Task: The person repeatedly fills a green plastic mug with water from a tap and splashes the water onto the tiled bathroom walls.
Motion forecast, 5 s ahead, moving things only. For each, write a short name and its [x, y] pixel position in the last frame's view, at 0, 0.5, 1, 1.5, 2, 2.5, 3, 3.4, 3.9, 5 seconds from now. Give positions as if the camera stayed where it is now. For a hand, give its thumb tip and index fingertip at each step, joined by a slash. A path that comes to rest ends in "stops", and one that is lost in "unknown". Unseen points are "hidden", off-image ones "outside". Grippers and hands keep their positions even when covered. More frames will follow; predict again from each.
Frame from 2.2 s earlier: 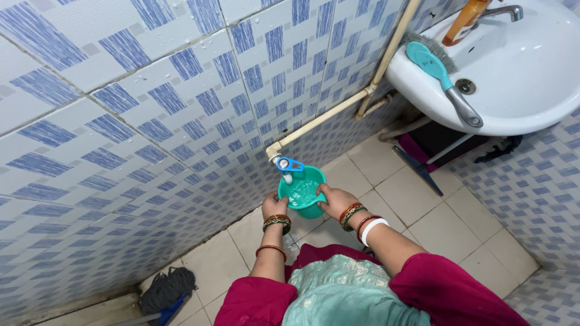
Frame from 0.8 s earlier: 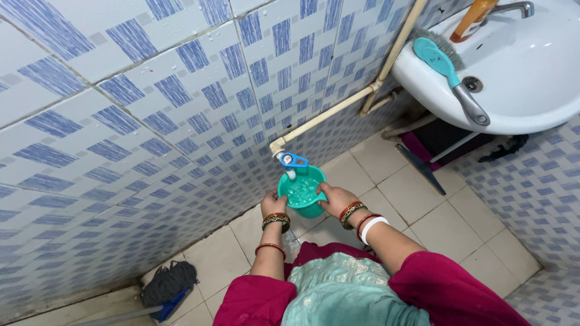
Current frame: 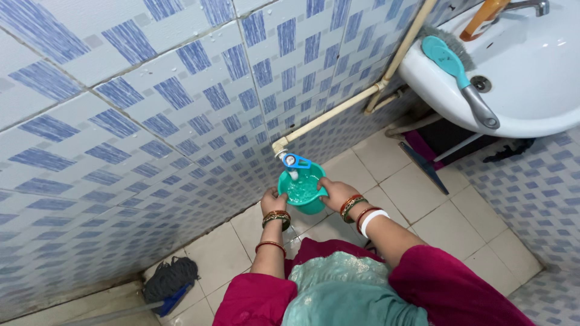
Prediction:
green plastic mug: [303, 187] [302, 184] [305, 182] [311, 185] [335, 190] [466, 197] outside outside outside outside
left hand: [285, 194]/[278, 188] [285, 189]/[274, 183] [313, 163]/[283, 151] [301, 164]/[282, 148] [271, 162]/[269, 138] [416, 180]/[428, 168] [549, 183]/[571, 171] outside outside [561, 169]/[571, 158]
right hand: [322, 198]/[320, 187] [322, 193]/[316, 181] [321, 192]/[325, 172] [326, 195]/[326, 178] [352, 202]/[355, 182] [469, 205]/[479, 186] outside outside outside outside

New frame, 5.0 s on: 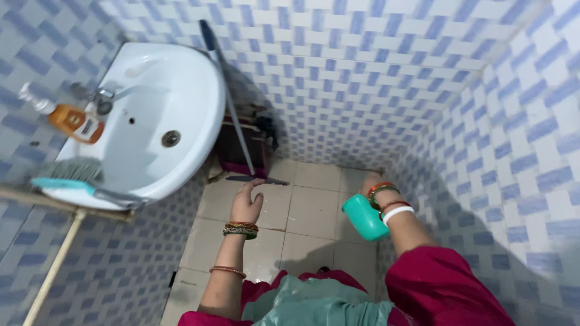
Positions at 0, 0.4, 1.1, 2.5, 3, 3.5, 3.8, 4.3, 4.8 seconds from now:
green plastic mug: [365, 216] [315, 142] [186, 294] outside outside stops
left hand: [260, 195]/[260, 181] [221, 233]/[220, 218] outside outside outside outside outside stops
right hand: [360, 189]/[367, 187] [312, 117]/[321, 111] [203, 292]/[197, 264] outside outside outside outside outside outside

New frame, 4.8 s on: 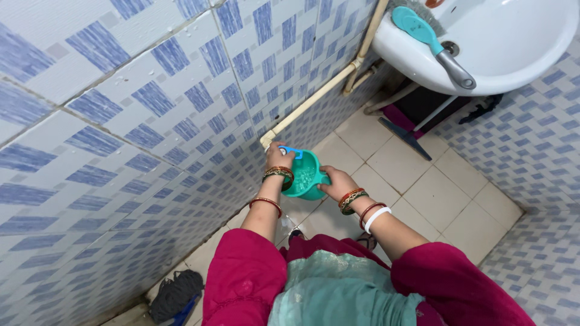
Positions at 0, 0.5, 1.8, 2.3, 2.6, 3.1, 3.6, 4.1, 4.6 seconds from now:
green plastic mug: [304, 176] [302, 174] [302, 176] [303, 176] [304, 175] [303, 176] [304, 176] [309, 177] [403, 174]
blue tap handle: [289, 152] [288, 155] hidden [288, 155] [288, 156] [286, 156] [287, 157] [284, 164] [298, 128]
right hand: [319, 187]/[321, 168] [318, 187]/[320, 168] [319, 187]/[321, 168] [318, 187]/[321, 168] [319, 187]/[321, 167] [318, 187]/[320, 168] [319, 187]/[320, 169] [327, 189]/[328, 170] [419, 190]/[424, 174]

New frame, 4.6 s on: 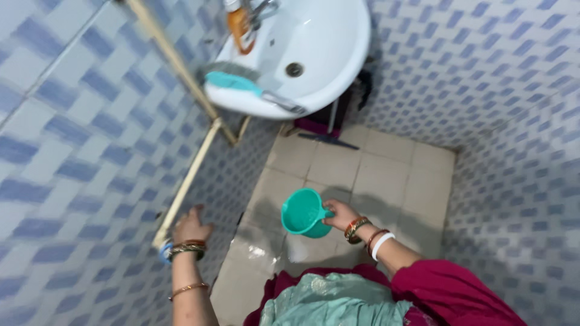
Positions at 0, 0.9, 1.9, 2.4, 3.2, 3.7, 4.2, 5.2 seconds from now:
green plastic mug: [305, 213] [411, 54] [418, 108] [399, 155] [218, 248] [202, 255] stops
blue tap handle: [166, 252] [166, 252] [166, 252] [166, 252] [179, 251] [171, 257] [170, 256] [178, 246]
left hand: [211, 228]/[204, 208] [351, 163]/[348, 151] [355, 158]/[354, 146] [335, 168]/[333, 156] [189, 259]/[184, 235] [190, 258]/[176, 244] [191, 254]/[174, 245] [188, 247]/[181, 235]
right hand: [323, 223]/[324, 204] [419, 55]/[427, 47] [427, 87]/[434, 92] [406, 144]/[410, 141] [241, 248]/[233, 226] [222, 256]/[214, 235] stops

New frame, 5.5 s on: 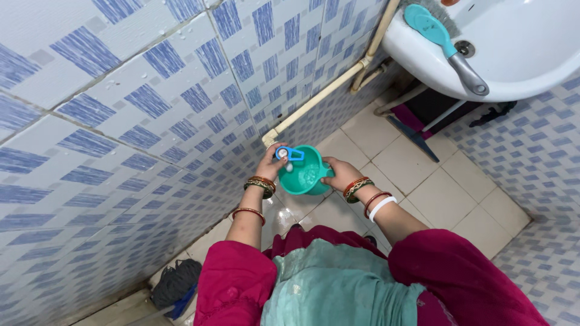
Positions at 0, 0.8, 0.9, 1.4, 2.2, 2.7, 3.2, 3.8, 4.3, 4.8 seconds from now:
blue tap handle: [289, 154] [290, 156] [290, 157] [293, 155] [303, 155] [299, 158] [292, 159] stops
left hand: [287, 159]/[286, 146] [290, 159]/[288, 146] [290, 160]/[288, 146] [297, 164]/[288, 147] [305, 161]/[291, 145] [301, 165]/[290, 150] [294, 165]/[299, 151] [295, 165]/[302, 151] [294, 162]/[301, 148] [293, 163]/[297, 151]
right hand: [323, 181]/[322, 159] [317, 187]/[322, 166] [315, 186]/[320, 166] [317, 181]/[319, 161] [329, 174]/[326, 155] [323, 172]/[324, 157] [312, 178]/[319, 166] [311, 182]/[320, 172] [314, 182]/[322, 171] [318, 179]/[325, 169]

